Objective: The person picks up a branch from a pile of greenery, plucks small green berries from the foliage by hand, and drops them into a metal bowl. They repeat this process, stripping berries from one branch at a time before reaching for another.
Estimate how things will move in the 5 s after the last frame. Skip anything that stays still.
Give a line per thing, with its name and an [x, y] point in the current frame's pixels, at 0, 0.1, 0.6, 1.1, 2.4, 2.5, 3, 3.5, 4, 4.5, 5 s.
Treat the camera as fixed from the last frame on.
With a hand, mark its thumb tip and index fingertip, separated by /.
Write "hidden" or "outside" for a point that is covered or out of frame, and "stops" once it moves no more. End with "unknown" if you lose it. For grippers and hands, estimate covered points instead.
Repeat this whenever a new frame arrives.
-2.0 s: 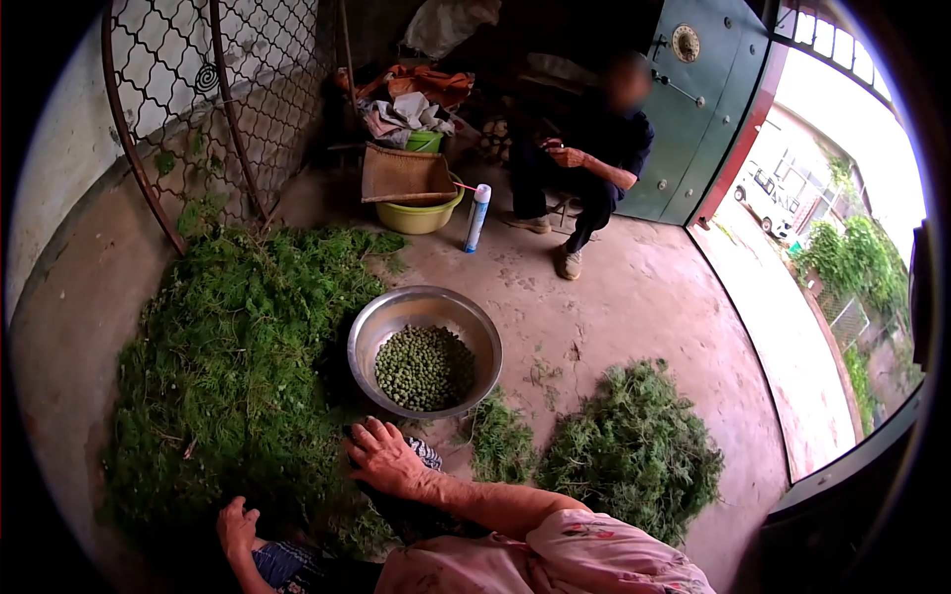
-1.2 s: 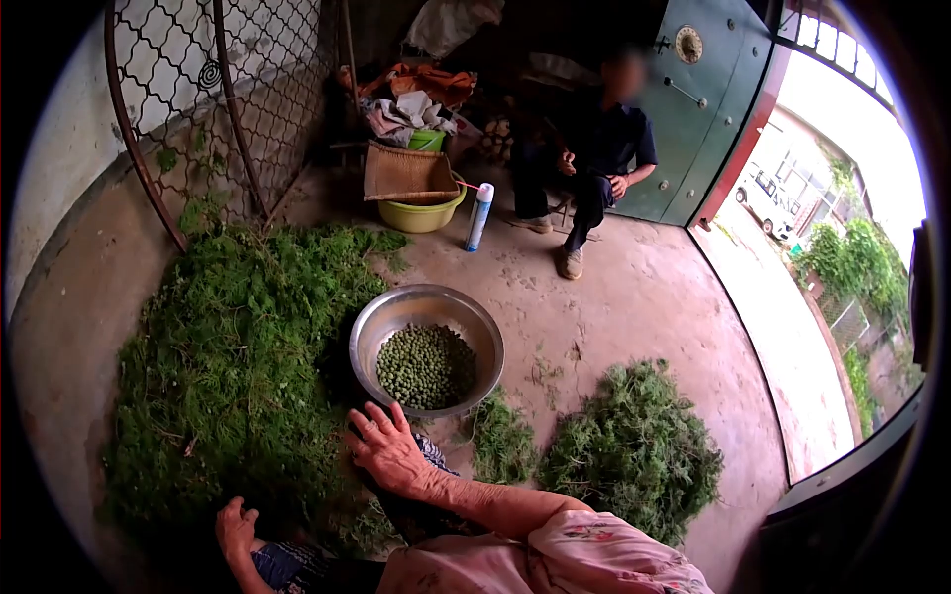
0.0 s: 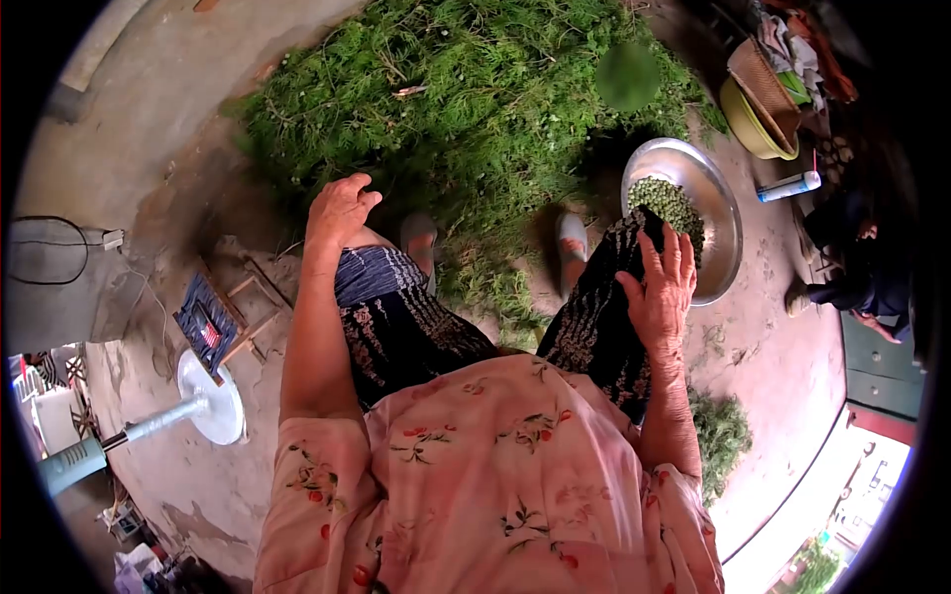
left hand: [374, 196]/[367, 181] [370, 199]/[364, 183] [351, 205]/[343, 194] [348, 202]/[341, 190] [404, 157]/[403, 138] [411, 156]/[410, 136] [428, 159]/[427, 140] [433, 160]/[433, 142] [438, 166]/[442, 144] [426, 154]/[428, 133] [420, 148]/[418, 132]
right hand: [625, 275]/[645, 235] [627, 274]/[647, 236] [640, 265]/[659, 231] [624, 248]/[641, 220] [459, 301]/[444, 285] [490, 312]/[471, 293] [540, 303]/[541, 299] [534, 299]/[527, 284] [511, 259]/[513, 235] [496, 266]/[493, 246] [493, 245]/[500, 248]

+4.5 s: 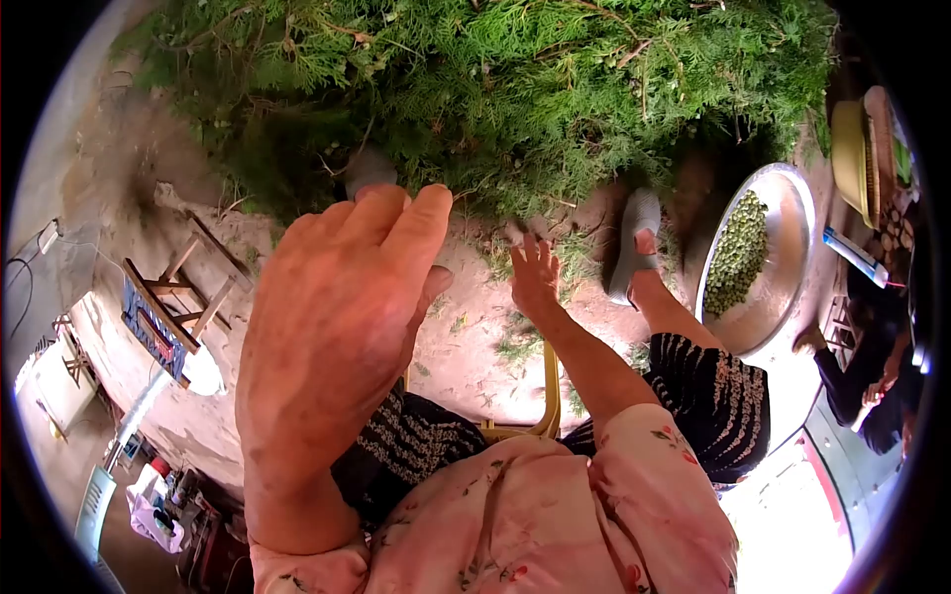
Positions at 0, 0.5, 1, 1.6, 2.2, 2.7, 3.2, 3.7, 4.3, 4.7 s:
green cypress sprig with berries: hidden [509, 199] [595, 142] [535, 6] [687, 70] [731, 88] [736, 116] [756, 144] [740, 131] [763, 206]
left hand: [427, 277]/[437, 192] [410, 265]/[404, 191] [478, 251]/[429, 250] [655, 152]/[597, 125] [719, 218]/[695, 135] [737, 257]/[713, 127] [731, 268]/[721, 190] [753, 272]/[742, 173] [733, 242]/[728, 193] [742, 292]/[746, 241]
right hand: [517, 264]/[519, 235] [519, 236]/[528, 241] [584, 251]/[568, 281] [515, 349]/[486, 339] [770, 211]/[750, 175] [823, 269]/[841, 236] [769, 282]/[765, 223] [803, 282]/[800, 213] [862, 223]/[853, 202] [855, 211]/[850, 200]

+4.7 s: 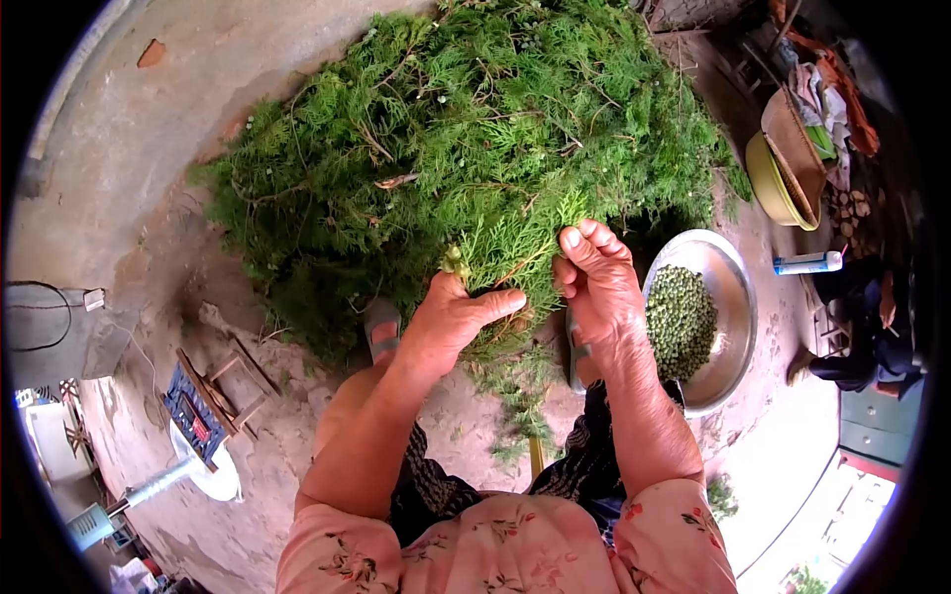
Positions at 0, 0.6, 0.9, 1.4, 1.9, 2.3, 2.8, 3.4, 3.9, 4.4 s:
green cypress sprig with berries: [513, 255] [486, 256] [481, 263] [489, 262] [484, 257] [485, 257] [488, 280] [498, 312] [498, 311] [504, 327]
left hand: [519, 287]/[519, 271] [477, 265]/[481, 268] [476, 254]/[472, 257] [496, 274]/[490, 278] [501, 279]/[491, 274] [506, 282]/[497, 273] [515, 291]/[506, 291] [498, 288]/[499, 280] [492, 284]/[488, 284] [496, 293]/[472, 305]
right hand: [569, 232]/[571, 229] [548, 287]/[542, 280] [538, 301]/[529, 290] [564, 243]/[557, 234] [522, 278]/[525, 267] [530, 264]/[526, 267] [520, 272]/[520, 252] [509, 266]/[509, 269] [553, 252]/[550, 247] [509, 289]/[500, 269]

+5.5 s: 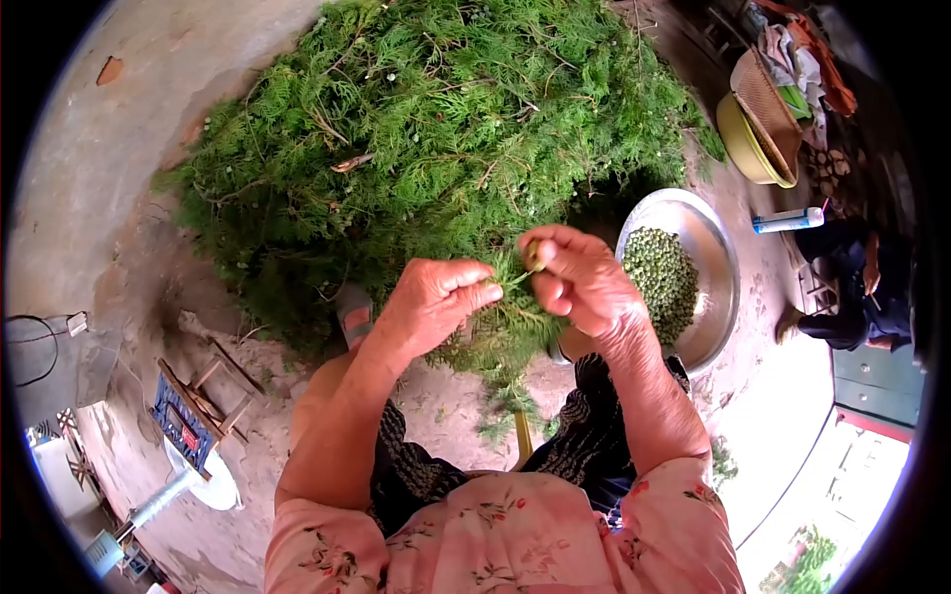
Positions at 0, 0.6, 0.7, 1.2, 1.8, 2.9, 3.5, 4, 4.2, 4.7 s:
green cypress sprig with berries: [505, 309] [450, 229] [447, 225] [472, 246] [504, 404] hidden hidden hidden hidden hidden
left hand: [497, 291]/[481, 297] [423, 218]/[421, 211] [419, 217]/[417, 206] [428, 232]/[417, 215] [344, 229]/[345, 220] [309, 244]/[322, 220] [311, 247]/[313, 223] [303, 247]/[314, 230] [305, 249]/[315, 232] [296, 256]/[305, 236]
right hand: [546, 244]/[530, 244] [721, 287]/[720, 288] [723, 293]/[723, 297] [478, 305]/[480, 303] [544, 405]/[537, 407] [499, 363]/[502, 360] [517, 326]/[517, 324] [514, 311]/[517, 307] [478, 315]/[478, 309] [461, 322]/[463, 315]

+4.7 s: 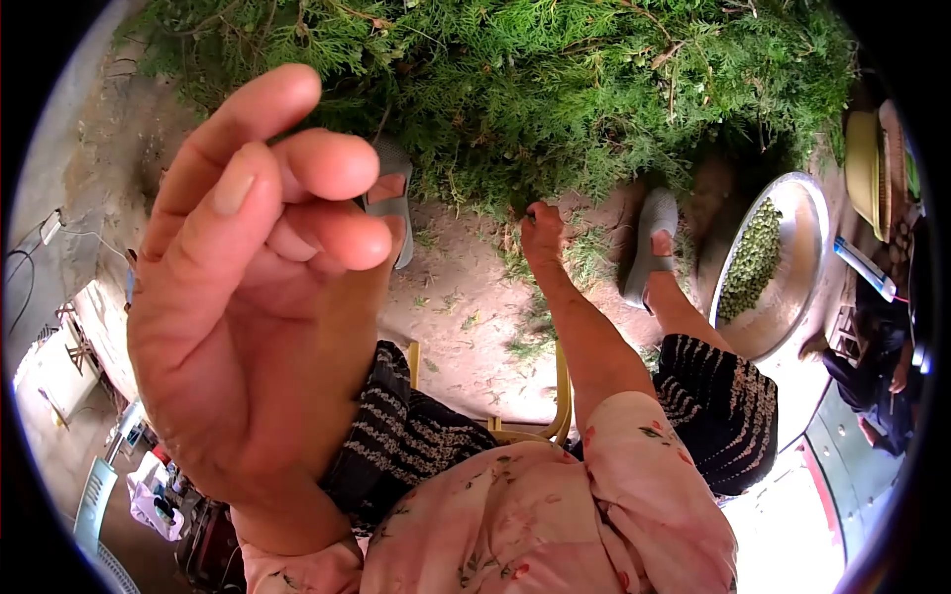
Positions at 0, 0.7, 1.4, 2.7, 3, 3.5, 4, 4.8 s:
green cypress sprig with berry clusters: hidden hidden hidden [653, 133] [795, 152] [821, 212] [771, 222] [734, 276]
left hand: [220, 176]/[272, 88] [300, 166]/[324, 66] [238, 150]/[326, 45] [563, 235]/[569, 179] [744, 301]/[728, 150] unknown
right hand: [526, 218]/[531, 210] [762, 246]/[782, 248] [503, 246]/[498, 213] [647, 162]/[655, 165] [747, 174]/[758, 152] [716, 340]/[715, 313] [897, 394]/[907, 308] [784, 304]/[837, 253]

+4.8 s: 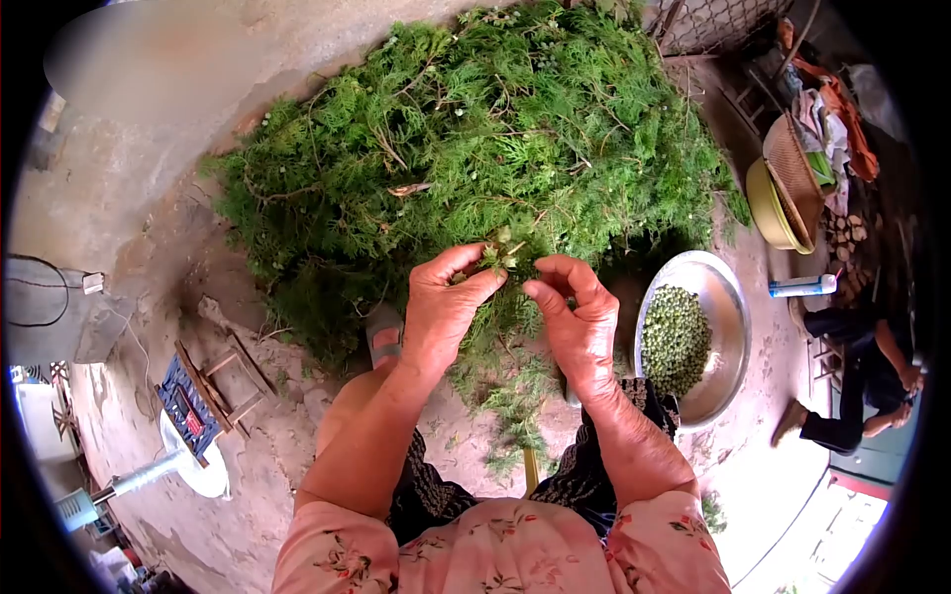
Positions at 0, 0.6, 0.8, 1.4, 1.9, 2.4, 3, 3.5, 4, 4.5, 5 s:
green cypress sprig with berry clusters: [502, 290] [501, 305] [503, 310] [510, 314] [512, 322] [513, 333] [511, 344] [512, 326] [508, 341] [491, 287] [518, 273]
left hand: [500, 272]/[496, 248] [503, 289]/[493, 276] [504, 293]/[496, 278] [511, 303]/[503, 285] [516, 311]/[511, 294] [509, 327]/[507, 309] [510, 330]/[508, 317] [504, 318]/[503, 299] [514, 321]/[509, 312] [452, 250]/[450, 241] [494, 278]/[496, 264]
right hand: [525, 290]/[537, 266] [518, 286]/[523, 273] [525, 285]/[525, 268] [591, 251]/[589, 237] [548, 281]/[544, 265] [594, 247]/[587, 245] [529, 315]/[525, 300] [580, 257]/[563, 254] [573, 255]/[563, 256] [555, 286]/[552, 294] [496, 317]/[501, 301]

